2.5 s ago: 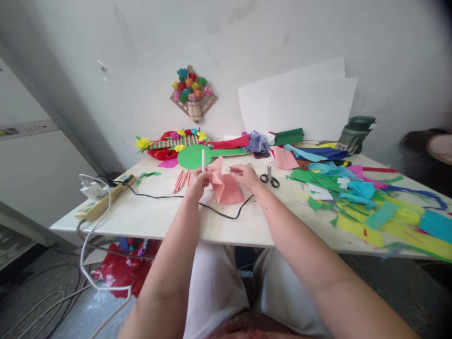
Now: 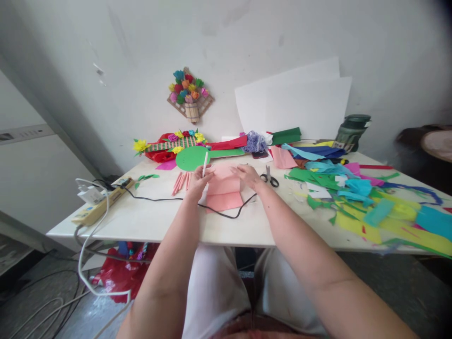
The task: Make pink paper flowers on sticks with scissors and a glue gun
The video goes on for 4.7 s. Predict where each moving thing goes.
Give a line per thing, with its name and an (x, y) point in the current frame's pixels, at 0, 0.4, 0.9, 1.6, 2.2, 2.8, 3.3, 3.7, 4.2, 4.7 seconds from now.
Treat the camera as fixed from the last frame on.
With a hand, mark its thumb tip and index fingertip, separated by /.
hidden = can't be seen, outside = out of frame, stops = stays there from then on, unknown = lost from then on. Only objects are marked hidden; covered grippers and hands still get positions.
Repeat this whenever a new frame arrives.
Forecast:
thin white stick: (205, 165) (205, 167) (206, 167) (207, 167) (212, 165) (217, 164) (223, 168) stops
left hand: (215, 174)/(212, 166) (216, 173)/(214, 171) (216, 172)/(212, 178) (212, 171)/(209, 177) unknown
right hand: (230, 169)/(241, 176) (229, 170)/(240, 175) (230, 169)/(238, 176) (230, 167)/(239, 175) (232, 166)/(242, 173) (231, 169)/(232, 172) (232, 169)/(231, 171) (231, 170)/(232, 172) (237, 163)/(237, 165) (238, 163)/(240, 165)

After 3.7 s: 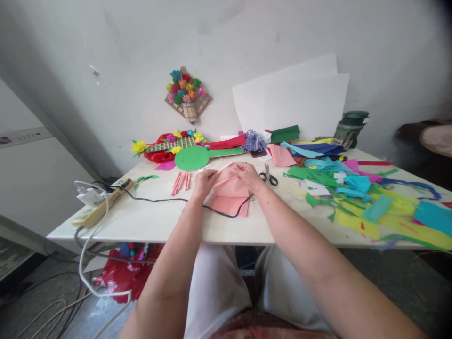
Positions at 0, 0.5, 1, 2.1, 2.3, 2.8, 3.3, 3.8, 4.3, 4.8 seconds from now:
left hand: (219, 174)/(220, 175) (220, 172)/(215, 165) (216, 173)/(214, 173) (213, 169)/(216, 172) stops
right hand: (230, 169)/(231, 171) (236, 162)/(236, 164) (237, 162)/(239, 164) (234, 165)/(236, 164) stops

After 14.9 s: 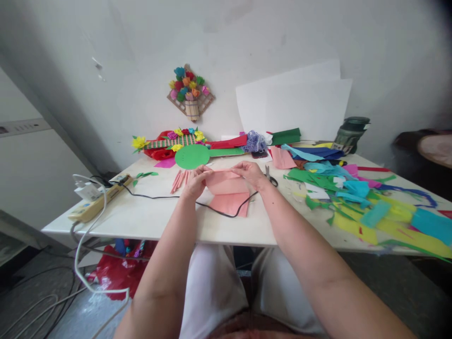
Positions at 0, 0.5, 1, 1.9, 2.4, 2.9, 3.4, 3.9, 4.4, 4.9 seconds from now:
left hand: (213, 172)/(210, 174) (215, 173)/(212, 173) (215, 172)/(212, 173) (221, 177)/(223, 175) (219, 177)/(215, 180) (220, 179)/(222, 169) (217, 178)/(217, 169) (209, 168)/(214, 170) (218, 179)/(216, 166) (217, 176)/(217, 169)

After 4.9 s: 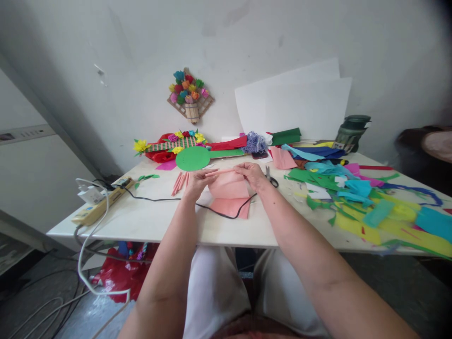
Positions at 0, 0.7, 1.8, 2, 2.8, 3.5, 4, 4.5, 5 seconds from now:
left hand: (217, 178)/(217, 170) (216, 177)/(215, 178) (213, 176)/(210, 179) (212, 176)/(208, 179) (213, 174)/(209, 183) (213, 175)/(211, 181) (216, 176)/(218, 176) stops

